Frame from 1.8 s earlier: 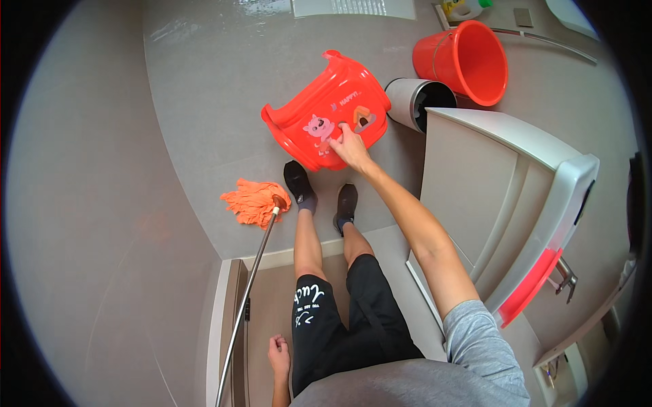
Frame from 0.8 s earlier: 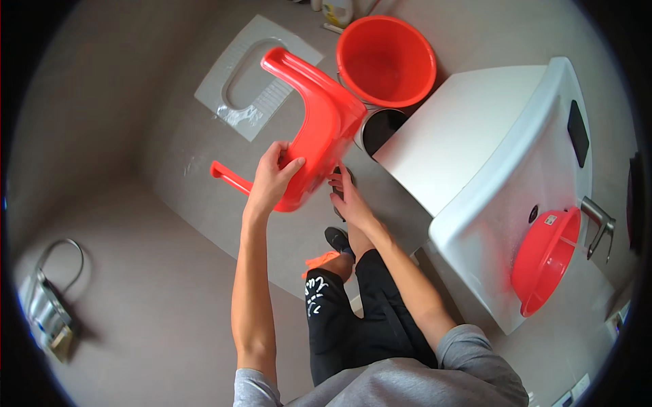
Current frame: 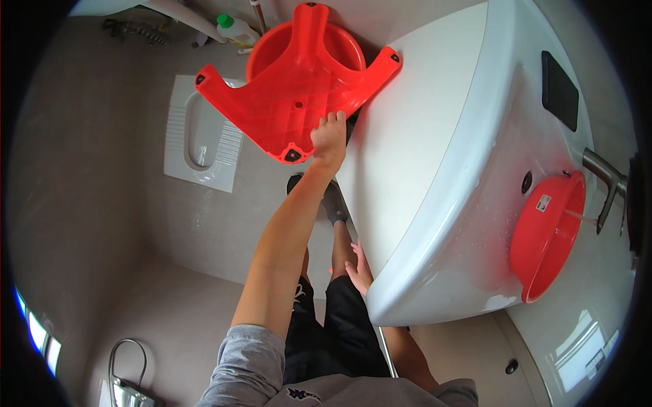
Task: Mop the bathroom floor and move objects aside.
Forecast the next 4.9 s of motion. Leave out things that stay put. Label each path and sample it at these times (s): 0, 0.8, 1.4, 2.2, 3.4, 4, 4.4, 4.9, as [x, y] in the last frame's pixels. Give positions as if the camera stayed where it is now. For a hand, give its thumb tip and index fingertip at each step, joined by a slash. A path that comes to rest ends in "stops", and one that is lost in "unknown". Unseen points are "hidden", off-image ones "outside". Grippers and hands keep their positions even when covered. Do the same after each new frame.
red plastic stool: [298, 100] outside stops
orange mop with metal handle: [354, 277] [354, 277] [354, 277] [385, 278] [406, 76] [405, 55] [374, 134] [351, 184]
left hand: [336, 128]/[337, 120] [309, 262]/[302, 255] [432, 273]/[434, 267] [437, 276]/[421, 265] [353, 108]/[349, 107] [332, 136]/[329, 135] [259, 213]/[260, 204] [254, 233]/[255, 226]
right hand: [346, 262]/[358, 238] [428, 239]/[428, 234] [464, 120]/[460, 123] [263, 255]/[264, 238] [326, 283]/[323, 277] [236, 268]/[241, 264] [128, 299]/[131, 293] [127, 294]/[132, 288]

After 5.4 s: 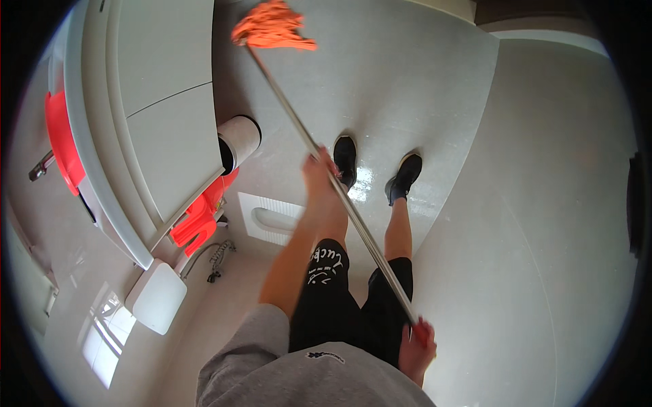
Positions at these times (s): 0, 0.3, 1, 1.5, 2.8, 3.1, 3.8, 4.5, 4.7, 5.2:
orange mop with metal handle: [271, 27] [225, 28] [477, 101] [433, 270] [469, 214] [515, 173] [352, 313] [314, 325] [341, 319] [377, 318]
left hand: [320, 146]/[323, 154] [273, 94]/[277, 96] [451, 243]/[443, 239] [370, 298]/[370, 298] [398, 221]/[397, 220] [456, 151]/[456, 151] [317, 286]/[313, 288] [292, 310]/[291, 308] [325, 302]/[325, 300] [368, 298]/[368, 300]
right hand: [432, 336]/[427, 324] [433, 306]/[429, 300] outside outside outside [374, 406]/outside outside outside outside [305, 402]/[308, 402]

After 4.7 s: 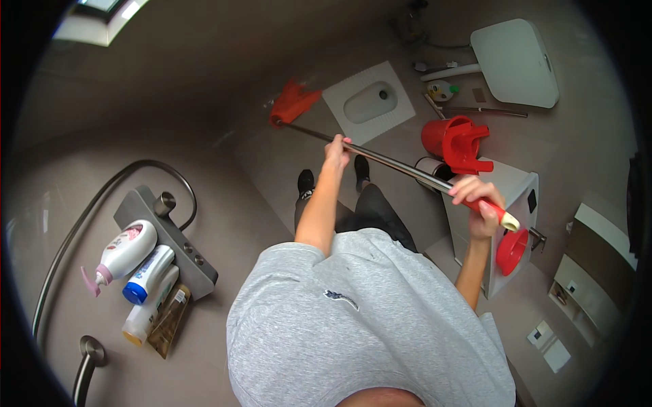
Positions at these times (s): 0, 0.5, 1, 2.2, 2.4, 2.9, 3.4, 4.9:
orange mop with metal handle: [291, 105] [260, 148] [385, 90] [264, 107] [233, 119] [286, 155] [417, 247] [322, 175]
left hand: [342, 135]/[343, 136] [298, 164]/[300, 166] [347, 113]/[348, 113] [292, 142]/[291, 143] [277, 145]/[276, 147] [281, 172]/[281, 176] [385, 249]/[384, 251] [319, 230]/[317, 227]
right hand: [484, 205]/[474, 198] [424, 199]/[418, 201] [520, 187]/[525, 180] [416, 160]/[410, 161] [377, 179]/[371, 181] [395, 268]/[394, 271] [456, 354]/[455, 354] [418, 309]/[414, 300]

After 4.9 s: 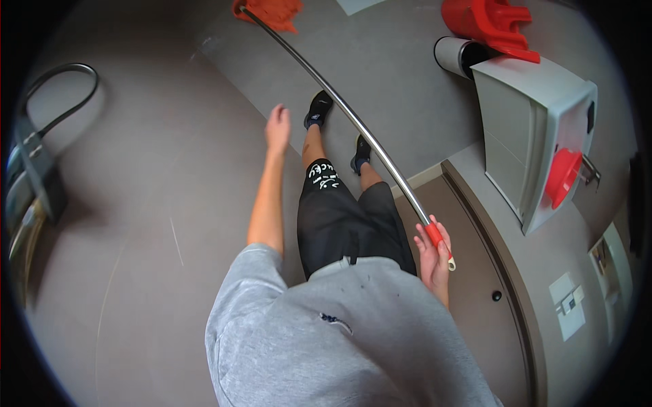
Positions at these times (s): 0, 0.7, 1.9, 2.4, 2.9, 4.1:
orange mop with metal handle: [269, 12] [338, 122] [499, 187] [534, 223] [543, 192] [503, 180]
red plastic basin: [562, 177] [562, 177] [562, 177] [562, 177] [562, 177] [545, 131]
left hand: [288, 110]/[288, 108] [312, 130]/[309, 128] [451, 210]/[441, 209] [564, 140]/[562, 147] [558, 151]/[559, 149] [548, 108]/[545, 103]
right hand: [444, 241]/[438, 222] [427, 220]/[423, 205] [481, 347]/[472, 347] [487, 330]/[482, 332] [514, 312]/[511, 314] [426, 332]/[416, 323]

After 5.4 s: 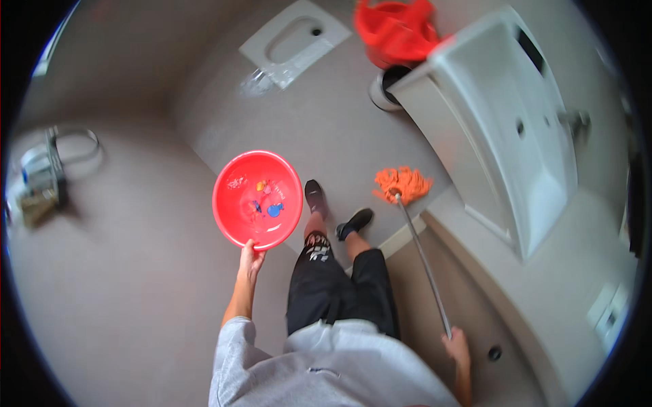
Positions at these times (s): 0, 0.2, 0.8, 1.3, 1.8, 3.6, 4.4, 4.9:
orange mop with metal handle: [402, 185] [370, 163] [229, 120] [204, 104] [254, 130] [212, 140] [173, 115] [156, 119]
red plastic basin: [258, 199] [259, 199] [235, 177] [244, 191] [311, 234] [368, 257] [284, 251] [205, 186]
left hand: [257, 237]/[256, 229] [265, 223]/[264, 218] [234, 196]/[233, 194] [259, 212]/[259, 209] [335, 251]/[333, 247] [372, 257]/[376, 256] [288, 260]/[293, 267] [229, 219]/[222, 216]
right hand: [445, 333]/[448, 335] [450, 317]/[455, 319] [345, 171]/[356, 173] [344, 149]/[352, 149] [453, 197]/[463, 200] [389, 108]/[393, 103] [381, 129]/[372, 121] [362, 204]/[364, 193]

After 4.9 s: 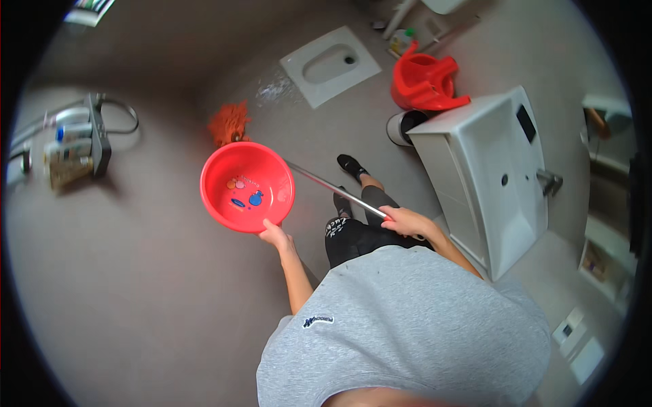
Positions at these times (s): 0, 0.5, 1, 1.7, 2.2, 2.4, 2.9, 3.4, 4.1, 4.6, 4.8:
orange mop with metal handle: [230, 123] [389, 191] [398, 157] [258, 98] [280, 81] [262, 65] [250, 48] [314, 107] [274, 152] [223, 146] [251, 174]
red plastic basin: [248, 187] [311, 127] [277, 147] [249, 185] [273, 192] [272, 199] [252, 214] [283, 242] [322, 281] [336, 288] [332, 279]
left hand: [268, 219]/[259, 215] [301, 163]/[300, 158] [296, 176]/[301, 167] [267, 201]/[271, 196] [279, 221]/[281, 219] [279, 227]/[281, 225] [269, 242]/[270, 238] [304, 262]/[303, 255] [344, 298]/[342, 292] [357, 303]/[356, 297] [351, 289]/[351, 283]
right hand: [386, 222]/[387, 214] [421, 227]/[420, 217] [437, 191]/[417, 195] [505, 239]/[491, 223] [453, 202]/[448, 184] [417, 162]/[409, 138] [346, 146]/[341, 127] [449, 242]/[447, 226] [421, 204]/[429, 198] [379, 203]/[379, 196] [450, 237]/[450, 228]

